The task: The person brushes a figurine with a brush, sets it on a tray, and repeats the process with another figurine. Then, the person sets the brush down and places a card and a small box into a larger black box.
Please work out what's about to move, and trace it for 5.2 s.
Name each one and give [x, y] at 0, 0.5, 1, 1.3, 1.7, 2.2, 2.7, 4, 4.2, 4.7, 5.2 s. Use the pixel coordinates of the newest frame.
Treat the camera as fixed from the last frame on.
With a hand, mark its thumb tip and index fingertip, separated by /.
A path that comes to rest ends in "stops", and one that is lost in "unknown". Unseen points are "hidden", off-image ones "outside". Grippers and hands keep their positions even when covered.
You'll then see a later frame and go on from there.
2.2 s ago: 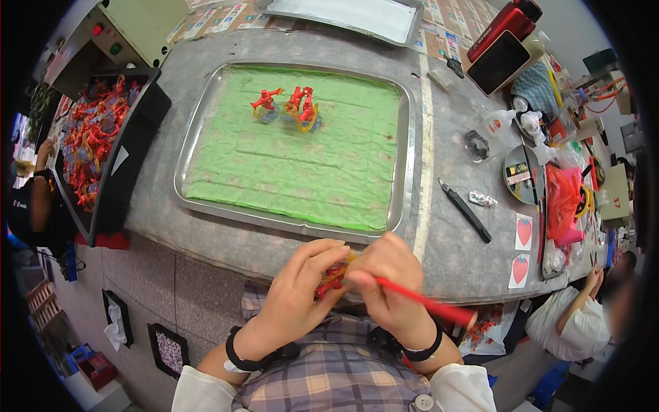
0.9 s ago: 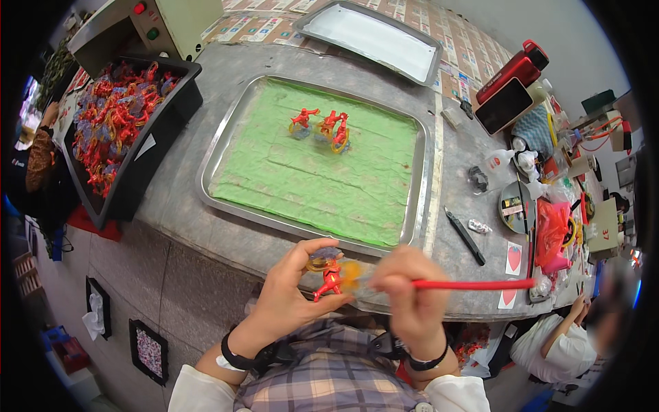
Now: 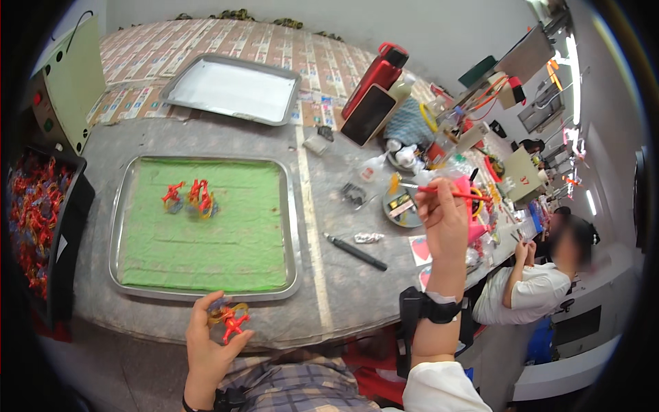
red-handled fan brush: [438, 191] [424, 194] [436, 186] [376, 181] [376, 182] [328, 307] [314, 340] [310, 329] [348, 281] [219, 204] [288, 282]
red figurine with yellow swirl and clear base: [230, 321] [230, 321] [233, 319] [234, 321] [236, 321] [252, 322] [252, 324] [247, 320] [239, 318] [210, 333] [224, 334]
red figurine with yellow swirl and clear base: [206, 201] [206, 201] [206, 201] [206, 201] [206, 201] [206, 201] [206, 201] [206, 201] [206, 201] [208, 202] [246, 291]
left hand: [252, 334]/[221, 296] [249, 337]/[220, 297] [252, 336]/[223, 296] [253, 336]/[224, 296] [256, 335]/[225, 297] [271, 339]/[241, 294] [275, 336]/[253, 296] [271, 333]/[240, 292] [260, 333]/[228, 291] [180, 306]/[206, 302] [234, 325]/[216, 280]
right hand: [446, 181]/[433, 184] [440, 184]/[433, 189] [438, 178]/[423, 180] [368, 184]/[370, 184] [372, 177]/[374, 180] [370, 315]/[329, 308] [261, 341]/[260, 332] [259, 323]/[261, 320] [299, 272]/[298, 273] [210, 199]/[213, 190] [261, 292]/[244, 271]

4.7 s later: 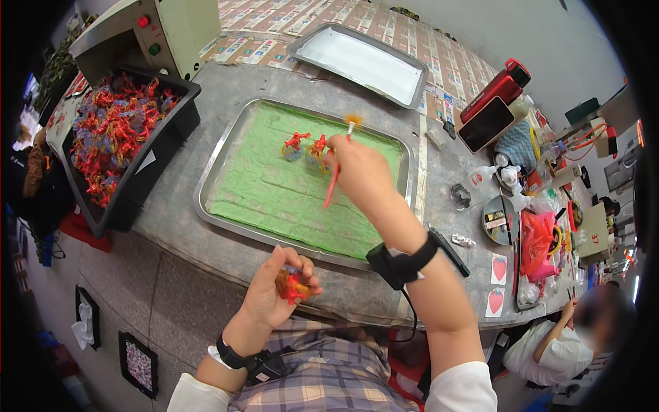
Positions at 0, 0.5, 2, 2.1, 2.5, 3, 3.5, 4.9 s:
red-handled fan brush: [339, 165] [396, 257] [390, 306] [390, 306] [387, 316] [408, 323] [381, 326] [455, 270]
red figurine with yellow swirl and clear base: [292, 285] [307, 290] [312, 305] [312, 305] [314, 306] [307, 299] hidden [314, 295]
red figurine with yellow swirl and clear base: [329, 160] [352, 254] [340, 296] [341, 297] [336, 295] [331, 290] stops
left hand: [273, 250]/[300, 254] [324, 284]/[317, 236] [344, 324]/[340, 271] [344, 324]/[339, 271] [344, 322]/[338, 266] [342, 313]/[335, 261] [345, 309]/[343, 262] [347, 308]/[336, 261]
right hand: [332, 157]/[336, 150] [365, 259]/[356, 234] [352, 305]/[356, 286] [352, 304]/[356, 287] [344, 312]/[352, 300] [371, 322]/[369, 311] [335, 311]/[350, 311] [452, 261]/[456, 245]

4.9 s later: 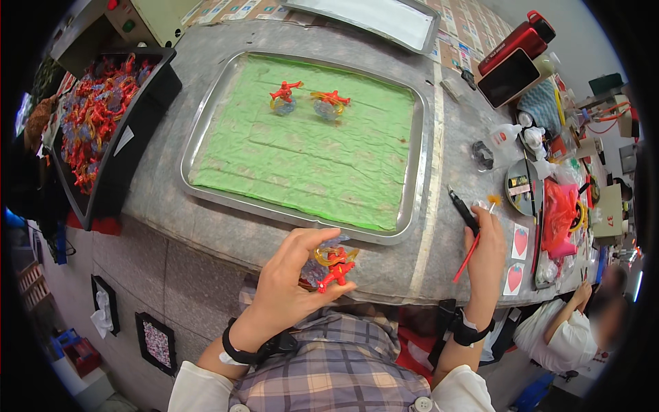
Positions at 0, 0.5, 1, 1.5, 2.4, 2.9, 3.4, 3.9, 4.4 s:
red-handled fan brush: [475, 242] [429, 280] [401, 282] [401, 306] [371, 314] [388, 313] [375, 313] [379, 310] [376, 305]
red figurine with yellow swirl and clear base: [311, 274] [312, 276] [319, 305] [312, 290] [321, 281] stops
red figurine with yellow swirl and clear base: [335, 264] [338, 267] [334, 276] [317, 254] [314, 252] stops
black craft knife: [465, 214] [409, 242] [383, 252] [379, 276] [345, 279] [351, 283] [345, 278] [351, 281] [354, 274]
left hand: [350, 289]/[336, 234] [357, 298]/[330, 236] [319, 288]/[346, 244] [302, 251]/[315, 221] [310, 257]/[304, 220] [306, 258]/[301, 219] stops
right hand: [472, 230]/[477, 212] [400, 267]/[404, 239] [353, 271]/[351, 266] [374, 285]/[368, 268] [340, 291]/[352, 288] [347, 292]/[347, 294] [342, 290]/[351, 287] [343, 291]/[350, 280] [345, 283]/[359, 270]

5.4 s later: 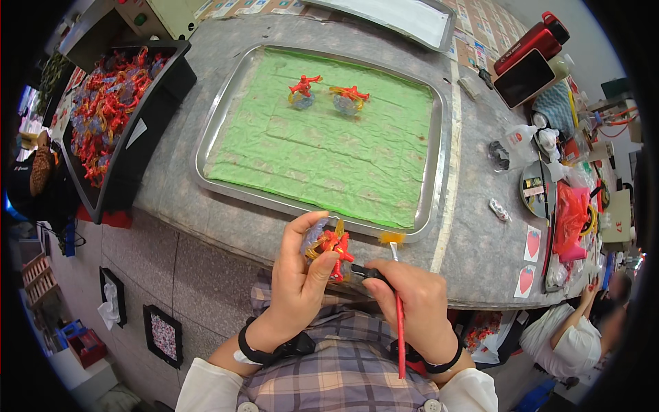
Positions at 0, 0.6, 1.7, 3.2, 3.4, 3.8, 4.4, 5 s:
red-handled fan brush: [399, 307] [470, 262] [420, 271] [408, 271] [414, 274] [416, 279] [448, 300] [426, 280]
red figurine with yellow swirl and clear base: [341, 275] [327, 274] hidden hidden hidden hidden hidden hidden
red figurine with yellow swirl and clear base: [329, 245] [324, 237] [347, 252] hidden hidden hidden hidden hidden
red figurine with yellow swirl and clear base: [302, 92] [302, 92] [302, 92] [352, 249] [356, 259] [355, 263] [354, 262] [352, 257]
black craft knife: [371, 273] [467, 224] [489, 221] stops
left hand: [332, 252]/[319, 213] [330, 244]/[317, 207] [367, 281]/[344, 220] [358, 255]/[353, 188] [360, 270]/[340, 206] [363, 297]/[347, 225] [364, 289]/[354, 229] [364, 278]/[353, 239]
right hand: [362, 283]/[375, 271] [456, 235]/[461, 230] [374, 254]/[384, 258] [382, 253]/[387, 226] [380, 257]/[381, 245] [377, 261]/[380, 250] [402, 275]/[399, 276] [377, 245]/[383, 258]

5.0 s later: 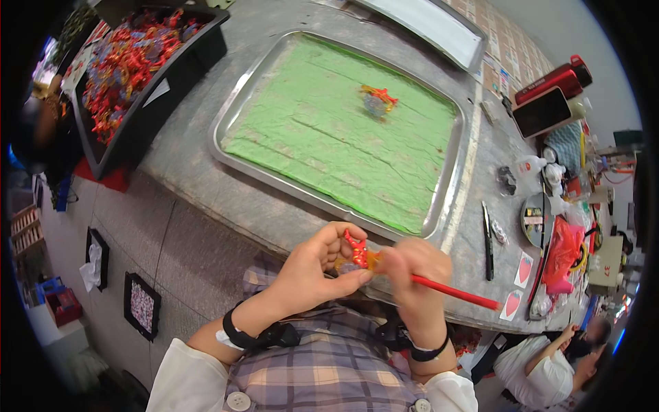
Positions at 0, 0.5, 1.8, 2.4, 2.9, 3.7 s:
red-handled fan brush: [430, 284] [439, 272] [457, 275] [458, 285] [456, 292] [446, 294]
red figurine with yellow swirl and clear base: [356, 254] [355, 256] [362, 256] [360, 268] [357, 264] [354, 259]
left hand: [369, 276]/[363, 236] [364, 269]/[362, 238] [364, 282]/[367, 230] [362, 294]/[368, 237] [359, 292]/[364, 235] [355, 283]/[360, 233]
right hand: [390, 244]/[392, 259] [390, 238]/[397, 254] [439, 243]/[426, 250] [412, 254]/[411, 267] [432, 261]/[416, 272] [423, 254]/[413, 274]

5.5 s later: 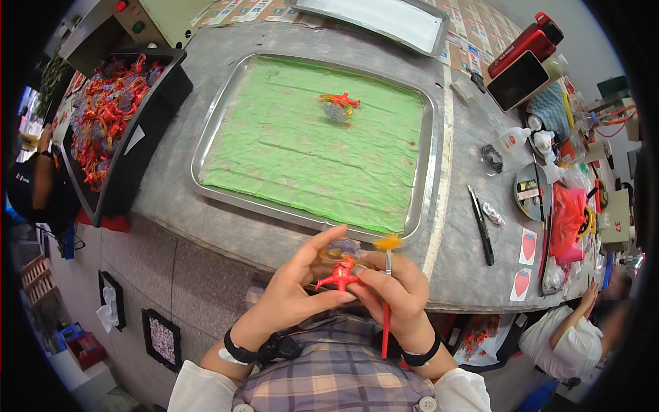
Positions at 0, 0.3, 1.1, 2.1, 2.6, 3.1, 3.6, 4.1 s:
red-handled fan brush: [387, 301] [431, 296] [401, 322] [451, 286] [440, 290] [382, 290] [394, 278] [465, 261]
red figurine with yellow swirl and clear base: [340, 268] [339, 268] [341, 265] [345, 266] [344, 262] [345, 267] [358, 267] [80, 147]
left hand: [350, 301]/[337, 226] [354, 298]/[337, 230] [354, 288]/[341, 234] [354, 285]/[346, 244] [352, 281]/[342, 233] [350, 281]/[346, 237] [360, 294]/[352, 239] [103, 138]/[68, 134]
right hand: [349, 285]/[360, 271] [417, 291]/[395, 278] [351, 282]/[375, 294] [429, 255]/[412, 274] [404, 261]/[396, 275] [344, 270]/[359, 259] [362, 258]/[367, 257] [451, 213]/[434, 211]

